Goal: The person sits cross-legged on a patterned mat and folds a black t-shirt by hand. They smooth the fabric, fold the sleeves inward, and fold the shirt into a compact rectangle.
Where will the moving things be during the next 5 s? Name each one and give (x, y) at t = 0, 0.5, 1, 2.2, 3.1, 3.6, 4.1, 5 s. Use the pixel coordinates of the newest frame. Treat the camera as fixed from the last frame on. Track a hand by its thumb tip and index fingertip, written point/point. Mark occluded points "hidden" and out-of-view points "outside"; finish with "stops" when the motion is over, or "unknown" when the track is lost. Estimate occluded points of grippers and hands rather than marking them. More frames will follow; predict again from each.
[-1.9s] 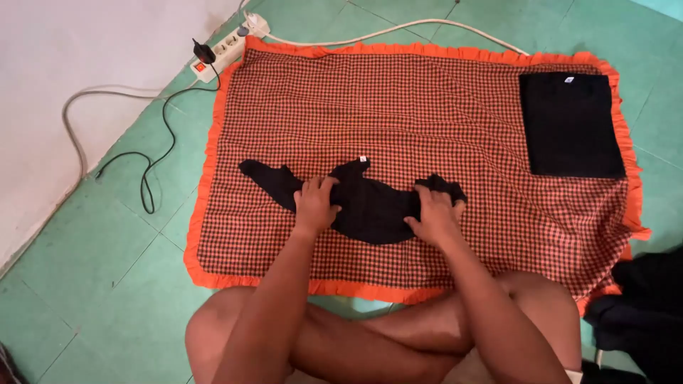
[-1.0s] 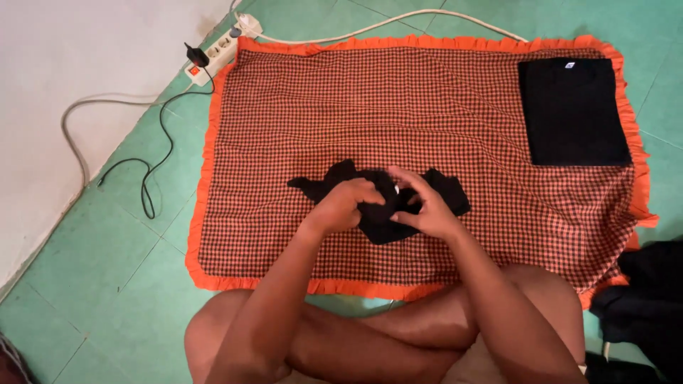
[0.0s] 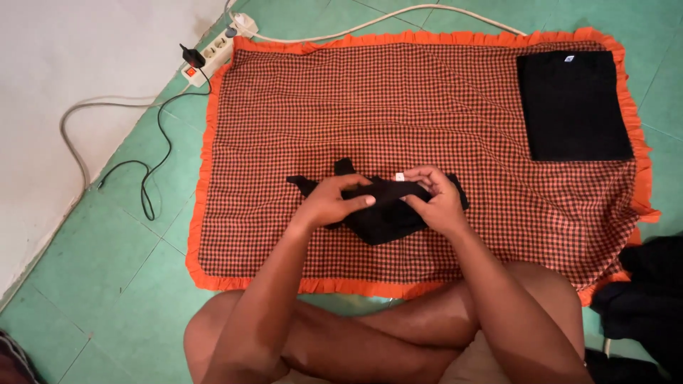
black t-shirt: (384, 209) (384, 216) (383, 218) (401, 187) (430, 174) (478, 185) (467, 172) (406, 184)
left hand: (373, 198)/(371, 182) (388, 198)/(386, 189) (399, 208)/(392, 206) (311, 165)/(315, 152) (444, 76)/(469, 79) (475, 109)/(508, 127) (409, 113)/(423, 91) (336, 189)/(347, 156)
right hand: (405, 195)/(408, 168) (397, 197)/(397, 200) (398, 197)/(393, 190) (484, 169)/(485, 165) (413, 205)/(432, 193) (483, 181)/(495, 171) (429, 216)/(441, 198) (357, 170)/(347, 150)

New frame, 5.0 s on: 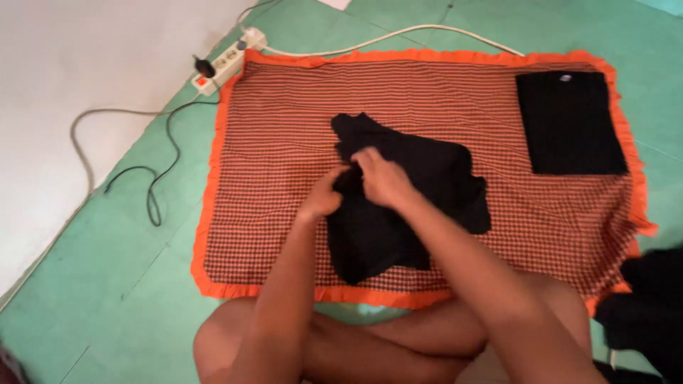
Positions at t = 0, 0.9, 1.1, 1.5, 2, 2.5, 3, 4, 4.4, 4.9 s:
black t-shirt: (411, 192) (387, 202) (383, 204) (384, 202) (388, 197) (380, 188) (378, 188) (356, 172) (369, 171) (368, 169)
left hand: (341, 197)/(353, 165) (331, 209)/(317, 197) (341, 221)/(317, 229) (318, 209)/(312, 221) (342, 224)/(337, 226) (323, 198)/(314, 197) (314, 185)/(318, 187) (372, 226)/(366, 207) (385, 198)/(381, 193) (436, 149)/(431, 149)
right hand: (364, 178)/(355, 159) (346, 170)/(334, 156) (350, 170)/(333, 164) (340, 147)/(340, 145) (344, 140)/(341, 132) (359, 120)/(362, 120) (364, 104)/(364, 99) (445, 197)/(459, 188) (475, 198)/(481, 199) (496, 185)/(499, 191)

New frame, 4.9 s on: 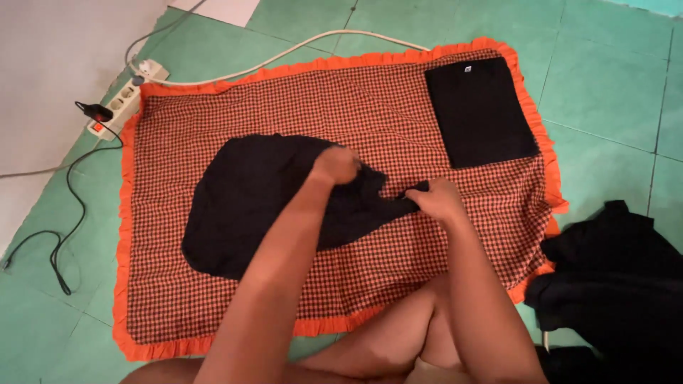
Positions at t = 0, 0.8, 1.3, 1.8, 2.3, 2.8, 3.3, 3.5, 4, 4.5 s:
black t-shirt: (288, 197) (308, 194) (302, 194) (303, 196) (302, 201) stops
left hand: (356, 163)/(353, 163) (308, 259)/(302, 235) (289, 249)/(288, 241) (297, 265)/(295, 254) (300, 281)/(304, 275) (301, 279)/(303, 276) (343, 268)/(347, 247) (347, 269)/(350, 248) stops
right hand: (412, 194)/(417, 198) (404, 207)/(419, 196) (418, 205)/(439, 203) (433, 201)/(435, 195) (363, 228)/(361, 219) (361, 249)/(362, 223) (366, 251)/(366, 237) (365, 252)/(357, 232) (366, 250)/(357, 231) (366, 238)/(363, 226)

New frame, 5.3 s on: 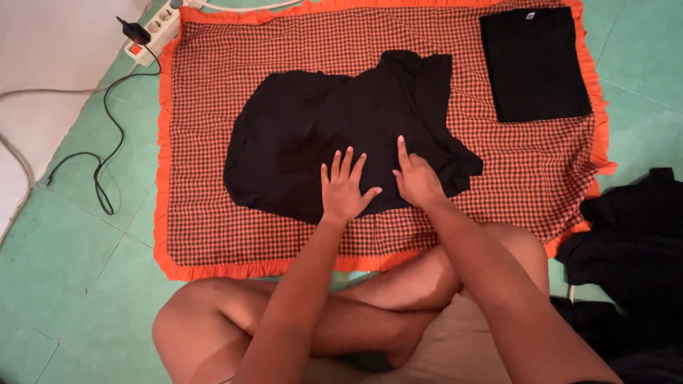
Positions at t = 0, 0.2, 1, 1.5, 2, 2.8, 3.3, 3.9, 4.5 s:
black t-shirt: (347, 137) (346, 136) (348, 137) (349, 134) (348, 140) (335, 142) (329, 132) (336, 124) (339, 132)
left hand: (379, 190)/(363, 154) (377, 190)/(364, 156) (249, 160)/(223, 150) (234, 151)/(227, 154) (238, 174)/(235, 170) (228, 164)/(230, 164) (225, 165)/(215, 163) (236, 167)/(233, 170) (234, 182)/(233, 187)
right hand: (395, 171)/(400, 138) (395, 171)/(398, 141) (444, 144)/(466, 133) (470, 128)/(489, 125) (302, 90)/(296, 71) (257, 87)/(250, 82) (240, 51)/(234, 50) (279, 210)/(285, 197) (280, 224)/(291, 217)

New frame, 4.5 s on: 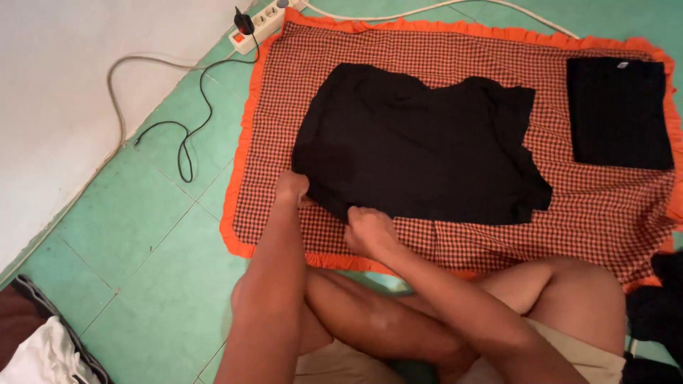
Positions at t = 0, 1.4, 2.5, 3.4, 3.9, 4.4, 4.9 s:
black t-shirt: (416, 149) (410, 147) (415, 151) (432, 164) (422, 169) (427, 158) (427, 149)
left hand: (305, 179)/(300, 184) (437, 219)/(440, 207) (408, 203)/(410, 200) (456, 125)/(463, 103) (466, 97)/(459, 90) (470, 86)/(468, 64) (500, 210)/(500, 192)
right hand: (345, 227)/(356, 222) (532, 192)/(537, 199) (538, 217)/(534, 203) (516, 124)/(524, 108) (523, 95)/(525, 84) (518, 84)/(531, 66) (538, 191)/(558, 194)

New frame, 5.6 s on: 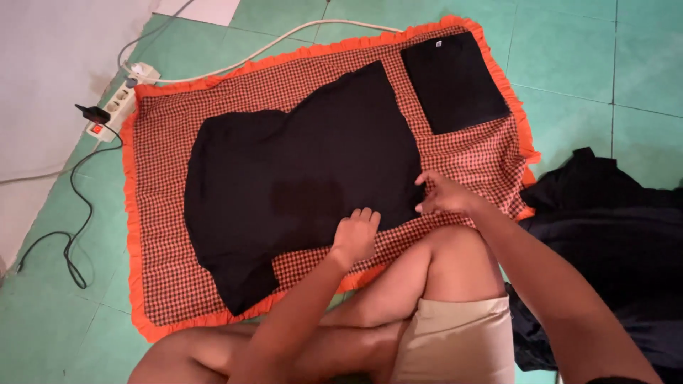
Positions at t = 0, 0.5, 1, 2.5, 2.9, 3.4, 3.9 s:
left hand: (369, 246)/(373, 221) (367, 249)/(374, 226) (294, 230)/(295, 227) (191, 225)/(193, 233) (190, 226)/(193, 231) (189, 221)/(189, 229) (184, 238)/(184, 238)
right hand: (414, 211)/(418, 183) (423, 212)/(441, 209) (401, 209)/(408, 197) (220, 171)/(219, 164) (206, 153)/(196, 151) (193, 141)/(189, 142) (188, 159)/(175, 146)

